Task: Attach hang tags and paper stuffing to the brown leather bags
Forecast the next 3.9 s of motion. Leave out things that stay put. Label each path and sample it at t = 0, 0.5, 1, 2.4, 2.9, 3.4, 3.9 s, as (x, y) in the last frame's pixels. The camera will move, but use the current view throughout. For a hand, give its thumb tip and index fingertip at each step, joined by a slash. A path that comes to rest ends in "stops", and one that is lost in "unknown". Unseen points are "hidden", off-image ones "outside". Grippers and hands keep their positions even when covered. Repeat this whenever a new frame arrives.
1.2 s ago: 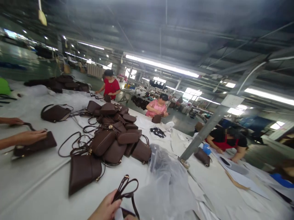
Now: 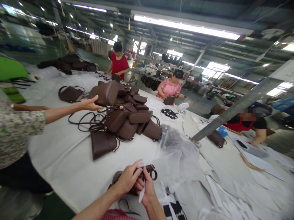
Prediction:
brown leather bag: (126, 183) (133, 183) (133, 183) (138, 184) (136, 179) (136, 178) (138, 171)
white paper strip: (142, 186) (139, 178) (140, 167) (145, 180) (148, 167) (143, 166) (150, 155)
left hand: (141, 168)/(143, 161) (139, 166)/(141, 172) (139, 168)/(141, 172) (142, 179)/(144, 180) (141, 179)/(149, 177) (140, 168)/(145, 162) (136, 178)/(139, 178)
right hand: (144, 166)/(140, 174) (139, 178)/(139, 177) (145, 173)/(142, 174) (149, 168)/(148, 171) (150, 158)/(149, 163) (143, 176)/(143, 169) (147, 163)/(149, 166)

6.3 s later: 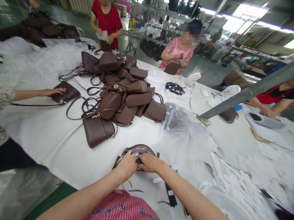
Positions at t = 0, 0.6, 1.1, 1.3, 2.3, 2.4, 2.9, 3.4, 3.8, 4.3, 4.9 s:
brown leather bag: (139, 157) (142, 159) (144, 162) (145, 162) (139, 165) (139, 166) (140, 168) (140, 166) stops
left hand: (136, 165)/(134, 169) (146, 167)/(146, 167) unknown
right hand: (140, 166)/(139, 162) (161, 166)/(158, 165) (160, 169)/(155, 161) (156, 165)/(151, 155) (154, 179)/(152, 178) (154, 180)/(153, 177) (160, 179)/(155, 177) (161, 180)/(157, 177) (158, 179)/(155, 175) (153, 180)/(151, 175) (149, 177)/(151, 177)

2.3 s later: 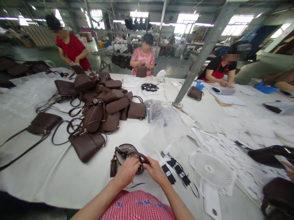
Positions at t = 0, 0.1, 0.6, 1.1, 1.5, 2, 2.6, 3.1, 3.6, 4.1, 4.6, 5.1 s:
brown leather bag: (129, 158) (130, 159) (130, 160) (130, 158) (130, 158) (128, 159) (129, 159) (131, 159) (137, 166) (136, 164) stops
left hand: (138, 168)/(142, 165) (139, 169)/(141, 167) (137, 166)/(142, 165) (141, 165)/(142, 165) (143, 164)/(143, 163) (140, 162)/(141, 162) (141, 162)/(141, 163) (135, 156)/(137, 159) (130, 159)/(128, 161) (127, 158)/(135, 156) (127, 153)/(128, 155) (126, 154)/(130, 154)
right hand: (145, 164)/(143, 164) (145, 165)/(144, 164) (147, 161)/(145, 162) (148, 161)/(147, 162) (146, 161)/(144, 161) (143, 165)/(141, 162) (140, 165)/(142, 163) (144, 164)/(146, 166) (150, 167)/(155, 169) (149, 170)/(148, 170) (149, 167)/(147, 165) (148, 167)/(148, 165)

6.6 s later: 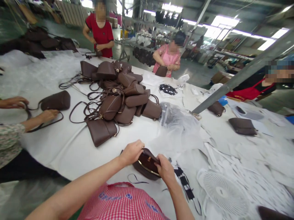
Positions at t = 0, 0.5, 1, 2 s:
brown leather bag: (147, 164) (146, 169) (149, 172) (160, 170)
left hand: (142, 152)/(145, 152) (148, 163)/(147, 163) (139, 163)/(139, 166) (149, 178)/(153, 169)
right hand: (158, 163)/(157, 163) (154, 168)/(151, 163) (161, 172)/(157, 169) (156, 175)/(154, 171)

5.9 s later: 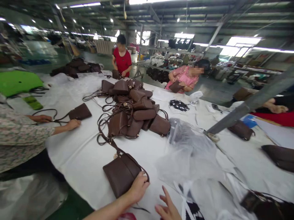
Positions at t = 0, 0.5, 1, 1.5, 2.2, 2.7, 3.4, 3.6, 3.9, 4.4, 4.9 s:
brown leather bag: (122, 175) (131, 181) (161, 188) (167, 177) (154, 182) (154, 182) (154, 182) (154, 182) (154, 182) (149, 184) (149, 185)
left hand: (148, 186)/(151, 190) (126, 164)/(124, 164) (145, 194)/(147, 176) (145, 161)/(148, 157) (133, 184)/(132, 184) (146, 194)/(144, 192) outside outside (143, 197)/(143, 206) (134, 176)/(139, 170) (133, 177)/(137, 169)

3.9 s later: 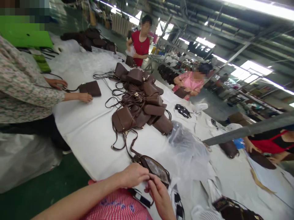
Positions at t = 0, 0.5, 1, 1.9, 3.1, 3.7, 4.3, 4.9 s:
brown leather bag: (153, 170) (148, 169) (147, 170) (148, 170) (147, 169) stops
black hang tag with string: (142, 199) hidden hidden hidden (151, 166) (153, 165) (139, 157) (136, 152)
left hand: (149, 178)/(148, 185) (138, 160)/(142, 156) (137, 160)/(141, 155) (133, 156)/(134, 156) (137, 153)/(136, 153) (136, 155)/(136, 153) (135, 152)/(134, 150) (134, 152)/(133, 148)
right hand: (149, 180)/(145, 176) (144, 159)/(142, 162) (146, 155)/(146, 158) (141, 154)/(137, 154) (140, 151)/(138, 153) (142, 150)/(140, 151) (143, 160)/(139, 157) (138, 150)/(138, 152)

